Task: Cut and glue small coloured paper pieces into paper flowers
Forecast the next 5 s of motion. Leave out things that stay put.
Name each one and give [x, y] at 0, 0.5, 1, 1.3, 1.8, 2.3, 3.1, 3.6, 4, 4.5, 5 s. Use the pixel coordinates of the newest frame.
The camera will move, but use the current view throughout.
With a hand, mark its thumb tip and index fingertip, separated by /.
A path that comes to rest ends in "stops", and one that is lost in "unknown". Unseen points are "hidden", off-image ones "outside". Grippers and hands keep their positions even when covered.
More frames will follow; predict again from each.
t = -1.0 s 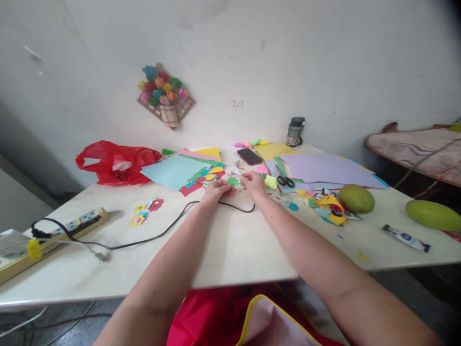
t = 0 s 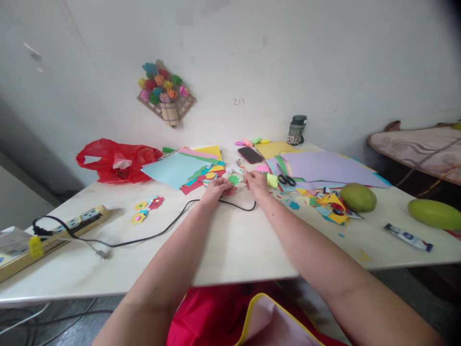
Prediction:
left hand: [234, 183]/[229, 185] [234, 183]/[229, 185] [232, 183]/[227, 183] [233, 183]/[228, 184] [233, 182]/[229, 184] [236, 180]/[230, 184] [240, 177]/[234, 181] stops
right hand: [243, 170]/[244, 178] [246, 169]/[245, 175] [240, 171]/[242, 175] [236, 176]/[238, 179] [235, 175]/[239, 179] [232, 178]/[236, 181] unknown

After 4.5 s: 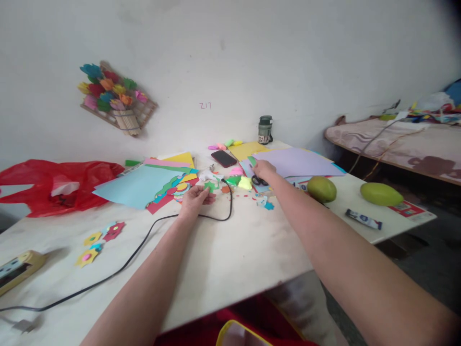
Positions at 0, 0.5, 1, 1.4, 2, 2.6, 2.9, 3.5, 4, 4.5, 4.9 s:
small green paper flower: [210, 186] [209, 186] [210, 186] [210, 187] [209, 185] [200, 183] [197, 183] [192, 183] [209, 191] [217, 188] [214, 187]
white hot glue gun: [208, 177] [208, 177] [208, 177] [208, 177] [208, 177] [208, 177] [208, 177] [217, 156] [218, 151] [221, 148] [220, 147]
black-handled scissors: [257, 179] [261, 180] [265, 181] stops
left hand: [213, 187]/[208, 191] [213, 186]/[208, 191] [212, 187]/[209, 191] [214, 188]/[209, 192] [212, 186]/[207, 191] [204, 185]/[198, 189] [200, 184]/[195, 189] [194, 182]/[190, 187] [211, 190]/[204, 194] [217, 189]/[213, 192] [215, 187]/[209, 192]
right hand: [252, 168]/[254, 169] [254, 170]/[253, 167] [256, 173]/[252, 173] [256, 175]/[252, 175] [256, 171]/[253, 173] [216, 178]/[214, 174] [213, 179]/[210, 174] [211, 160]/[215, 162] [215, 152]/[211, 157] [220, 149]/[214, 155] [219, 149]/[215, 155]

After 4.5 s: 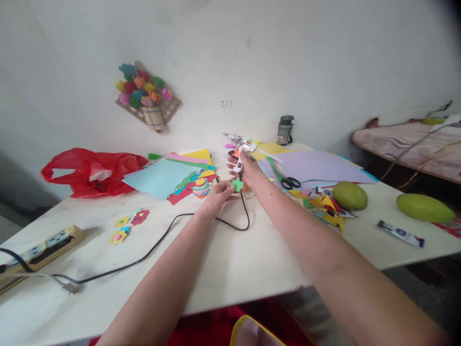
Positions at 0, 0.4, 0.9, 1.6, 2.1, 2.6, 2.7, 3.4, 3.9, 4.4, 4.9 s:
small green paper flower: [237, 185] [234, 184] [235, 179] [232, 185] [225, 180] [220, 180] stops
white hot glue gun: [242, 146] [243, 145] [260, 156] [247, 167] [249, 165] [246, 172] stops
left hand: [238, 186]/[233, 189] [234, 184]/[228, 188] [237, 179]/[230, 182] [234, 187]/[227, 189] [226, 181]/[223, 184] [221, 181]/[216, 184] stops
right hand: [241, 147]/[234, 153] [240, 147]/[236, 153] [247, 162]/[252, 166] [235, 182]/[239, 177] [233, 176]/[240, 177] [235, 182]/[245, 187] stops

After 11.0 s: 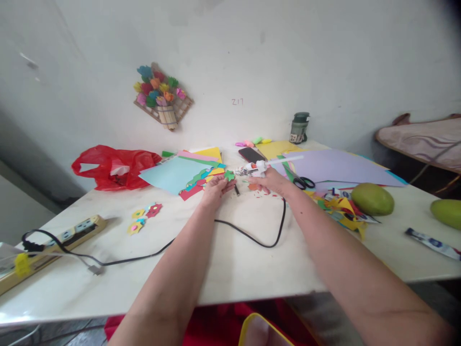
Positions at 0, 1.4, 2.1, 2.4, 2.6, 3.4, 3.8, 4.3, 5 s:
small green paper flower: [230, 176] [229, 176] [216, 168] [216, 165] [222, 166] [238, 171] [236, 171] [233, 170] [237, 173]
white hot glue gun: [256, 168] [252, 171] [255, 160] [245, 178] [244, 177] [246, 181] stops
left hand: [230, 178]/[227, 178] [228, 178]/[225, 180] [215, 173]/[213, 173] [214, 170]/[212, 170] [222, 170]/[218, 170] [237, 175]/[232, 176] [236, 174]/[231, 176] [233, 174]/[229, 175] [237, 176]/[233, 177]
right hand: [246, 181]/[255, 184] [246, 181]/[254, 183] [256, 172]/[256, 168] [253, 183]/[248, 173] [251, 187]/[247, 177] [285, 175]/[284, 175] [285, 166]/[283, 167] [253, 166]/[258, 172] [245, 174]/[248, 177]

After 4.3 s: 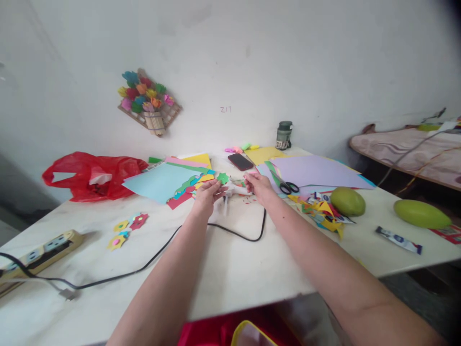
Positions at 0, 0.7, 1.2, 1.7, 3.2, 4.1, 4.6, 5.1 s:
small green paper flower: [223, 178] [226, 180] [227, 182] [226, 183] [226, 185] [229, 188] stops
left hand: [223, 181]/[219, 183] [226, 183]/[222, 185] [227, 186]/[223, 188] [226, 186]/[222, 189] [227, 188]/[223, 190] [230, 189]/[226, 191] stops
right hand: [242, 173]/[246, 179] [234, 181]/[237, 184] [231, 185]/[235, 189] [233, 184]/[233, 186] [231, 183]/[234, 186] [231, 185]/[235, 185] stops

